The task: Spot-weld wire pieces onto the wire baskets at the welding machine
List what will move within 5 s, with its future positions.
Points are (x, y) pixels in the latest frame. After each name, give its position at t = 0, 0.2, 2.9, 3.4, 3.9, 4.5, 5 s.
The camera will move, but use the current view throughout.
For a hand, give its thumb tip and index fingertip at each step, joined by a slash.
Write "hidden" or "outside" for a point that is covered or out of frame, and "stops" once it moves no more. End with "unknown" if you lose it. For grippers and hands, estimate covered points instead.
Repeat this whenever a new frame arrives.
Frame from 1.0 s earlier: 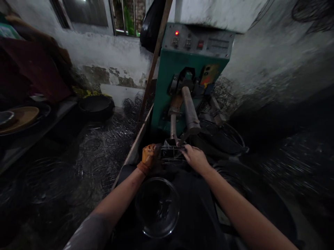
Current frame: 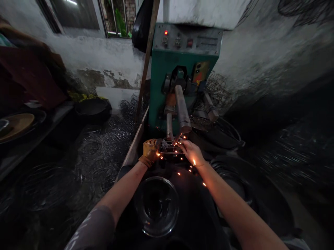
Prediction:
left hand: (166, 151)/(161, 141) (164, 152)/(161, 141) (157, 150)/(155, 144) (158, 153)/(153, 144) (159, 154)/(153, 144) (166, 155)/(165, 139) (152, 150)/(154, 147)
right hand: (180, 146)/(178, 143) (180, 146)/(178, 143) (180, 146)/(177, 142) (177, 144)/(174, 141) (177, 144)/(174, 142) (190, 148)/(186, 143) (183, 153)/(177, 150)

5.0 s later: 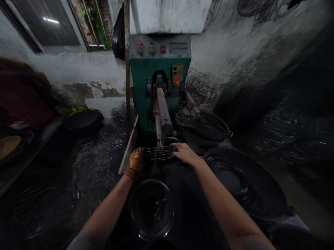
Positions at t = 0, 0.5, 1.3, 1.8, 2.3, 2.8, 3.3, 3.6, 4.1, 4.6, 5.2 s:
wire basket: (159, 153) (157, 153) (155, 152) (155, 151) (161, 150) (165, 148) (166, 151) (160, 158) (163, 156) (162, 157) (162, 150)
right hand: (173, 152)/(168, 150) (168, 149)/(166, 148) (166, 145)/(162, 143) (166, 145)/(162, 143) (178, 143)/(176, 140) (174, 147)/(172, 147) (185, 149)/(179, 146) (176, 153)/(175, 156) (171, 156)/(171, 152) (171, 157)/(169, 153) (168, 146)/(167, 144)

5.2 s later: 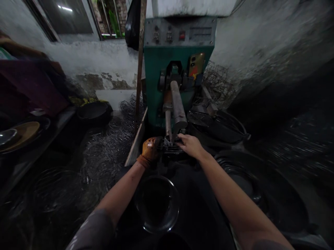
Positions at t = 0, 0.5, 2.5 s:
wire basket: (171, 147) (171, 147) (172, 157)
left hand: (164, 150)/(162, 139) (164, 151)/(161, 141) (163, 156)/(160, 159)
right hand: (177, 143)/(176, 141) (178, 142)/(176, 141) (175, 149)/(175, 152)

